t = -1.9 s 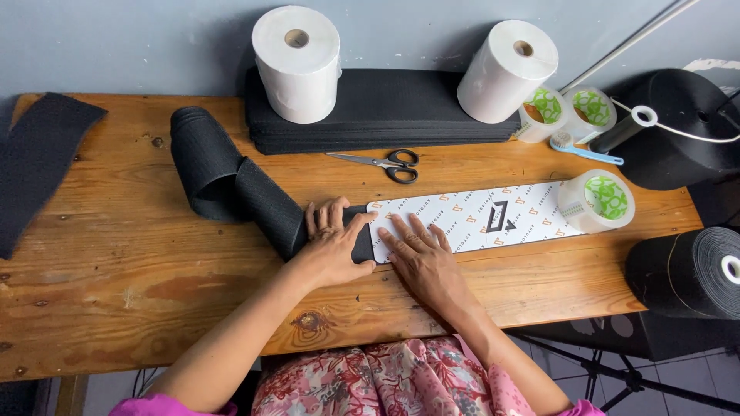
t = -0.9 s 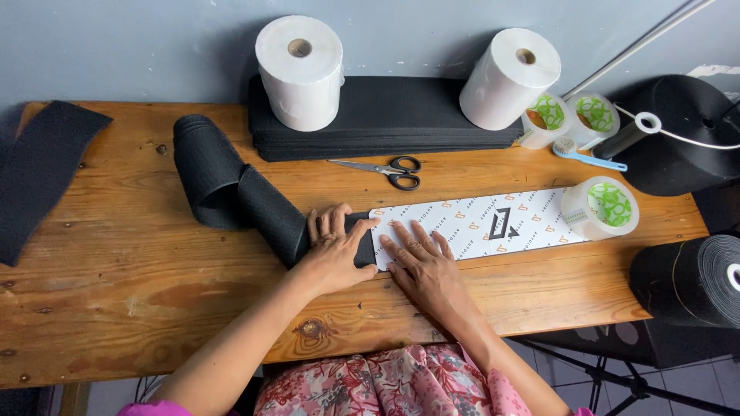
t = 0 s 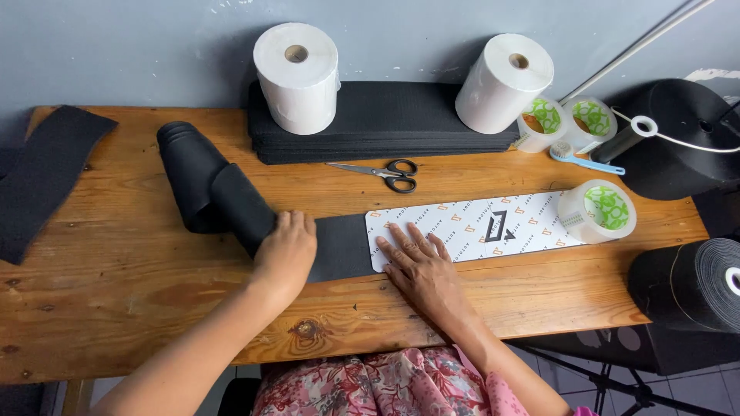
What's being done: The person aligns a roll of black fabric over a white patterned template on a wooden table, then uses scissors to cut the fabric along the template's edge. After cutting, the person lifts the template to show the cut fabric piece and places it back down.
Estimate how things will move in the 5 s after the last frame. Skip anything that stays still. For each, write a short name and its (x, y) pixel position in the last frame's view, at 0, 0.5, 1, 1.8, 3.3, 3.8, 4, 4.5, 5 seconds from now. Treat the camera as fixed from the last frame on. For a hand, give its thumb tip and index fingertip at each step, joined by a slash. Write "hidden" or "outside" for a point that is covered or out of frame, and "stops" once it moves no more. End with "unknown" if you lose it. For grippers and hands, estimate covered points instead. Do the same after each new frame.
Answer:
black-handled scissors: (383, 174) (383, 174) (383, 174) (383, 174) (383, 174) (411, 181) (443, 201) (418, 335) (402, 327)
left hand: (307, 243)/(306, 220) (357, 249)/(349, 218) (356, 268)/(352, 214) (362, 220)/(355, 228) (363, 225)/(358, 229) (362, 225)/(359, 226) (363, 224)/(360, 227) (367, 225)/(344, 229) (368, 229)/(352, 234)
right hand: (384, 265)/(376, 239) (383, 265)/(376, 237) (387, 266)/(377, 239) (387, 266)/(376, 240) (403, 181)/(405, 163) (426, 193)/(436, 184) (442, 219)/(437, 226) (436, 340)/(431, 380) (411, 338)/(414, 371)

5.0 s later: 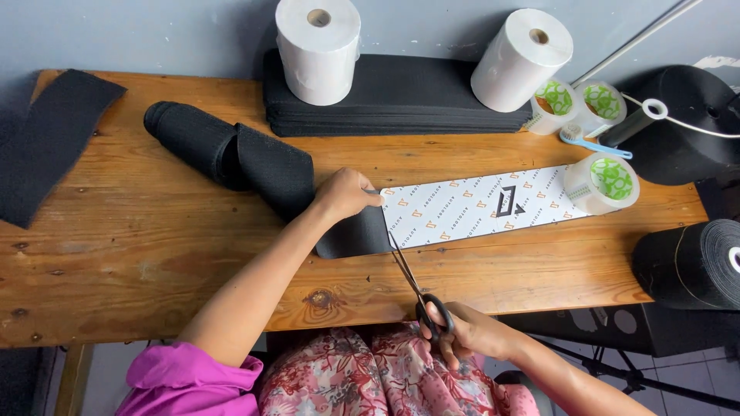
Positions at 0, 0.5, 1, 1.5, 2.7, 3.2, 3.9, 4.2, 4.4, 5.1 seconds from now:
black-handled scissors: (420, 296) (407, 282) (403, 279) (402, 277) (401, 279) (401, 280) (401, 281) (401, 282) (401, 283) (398, 273)
right hand: (429, 305)/(430, 340) (413, 288)/(418, 326) (414, 284)/(407, 321) (413, 281)/(405, 319) (405, 286)/(403, 321) (404, 287)/(404, 323) (403, 289)/(406, 323) (402, 292)/(406, 324) (404, 294)/(406, 326) (399, 281)/(402, 315)

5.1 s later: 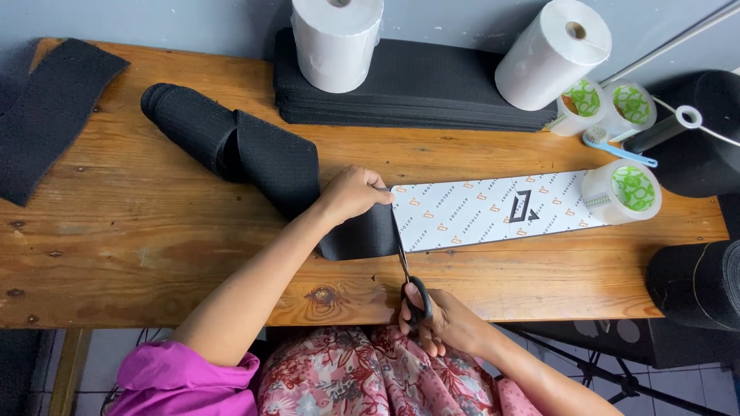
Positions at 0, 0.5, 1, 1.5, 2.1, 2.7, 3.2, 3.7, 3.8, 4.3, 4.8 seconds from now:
left hand: (393, 199)/(383, 204) (392, 199)/(379, 204) (392, 200)/(380, 204) (392, 202)/(379, 205) (381, 194)/(357, 201) (390, 191)/(377, 204) stops
right hand: (408, 285)/(408, 318) (409, 282)/(407, 317) (409, 286)/(409, 321) (406, 289)/(413, 326) (406, 287)/(412, 328) (407, 289)/(410, 323) (409, 281)/(406, 316) (406, 270)/(402, 305) (407, 270)/(403, 304) (406, 270)/(400, 304) (403, 277)/(399, 308)

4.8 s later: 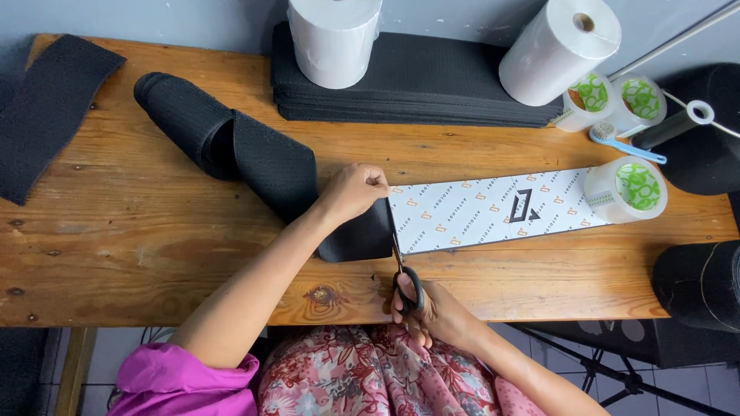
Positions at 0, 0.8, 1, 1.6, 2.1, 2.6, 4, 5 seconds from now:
left hand: (383, 189)/(381, 200) (383, 188)/(380, 201) (384, 188)/(378, 201) (386, 188)/(378, 197) (382, 190)/(382, 198) (382, 187)/(378, 198) (378, 191)/(390, 183) (377, 191)/(392, 194)

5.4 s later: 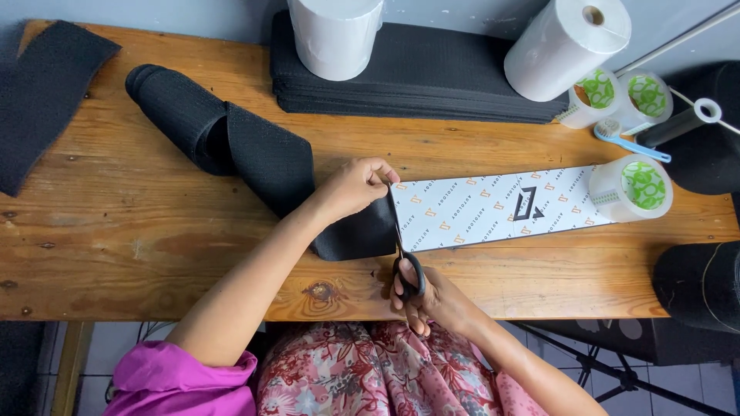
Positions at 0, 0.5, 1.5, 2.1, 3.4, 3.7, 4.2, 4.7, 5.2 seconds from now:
left hand: (380, 193)/(395, 185) (381, 193)/(389, 172) (380, 191)/(385, 168) (381, 191)/(391, 167) (381, 192)/(384, 165) stops
right hand: (403, 258)/(396, 295) (403, 255)/(396, 294) (401, 254)/(393, 291) (400, 254)/(393, 288) (399, 252)/(391, 288) (399, 253)/(394, 289) (399, 249)/(393, 287) (399, 247)/(393, 284) (402, 244)/(397, 280)

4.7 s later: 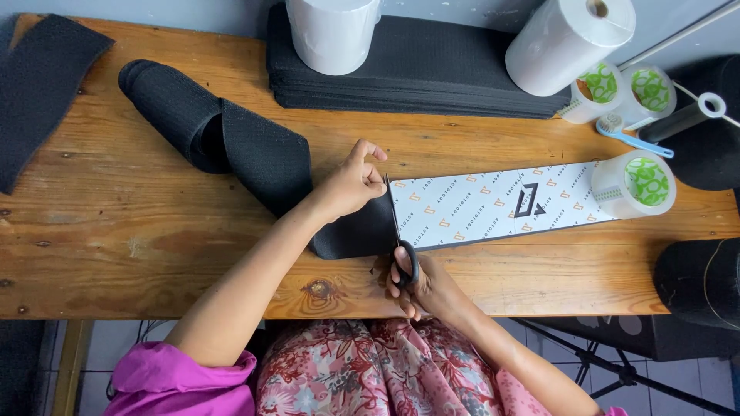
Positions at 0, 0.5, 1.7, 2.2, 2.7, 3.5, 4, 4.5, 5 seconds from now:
black fabric roll: (230, 140) (229, 140) (229, 130) (228, 129) (230, 119) (180, 88) stops
black-handled scissors: (400, 242) (401, 241) (414, 277) (444, 157) (424, 131) stops
white patterned template: (510, 202) (510, 202) (510, 202) (510, 202) (510, 202) (494, 204) (445, 194) stops
clear tape roll with green core: (634, 184) (634, 184) (634, 184) (634, 184) (634, 184) (630, 186) (584, 183) stops
left hand: (378, 189)/(382, 161) (379, 190)/(381, 161) (334, 168)/(343, 164) (344, 184)/(351, 173) (307, 183)/(330, 167) (239, 156)/(250, 122) (272, 135)/(280, 122) (326, 166)/(324, 152) (272, 151)/(286, 137)
right hand: (398, 245)/(392, 282) (401, 242)/(396, 278) (421, 300)/(436, 301) (459, 176)/(470, 156) (442, 148)/(451, 128) (401, 216)/(402, 175) (353, 203)/(356, 160) (356, 202)/(354, 162) (358, 196)/(358, 159)

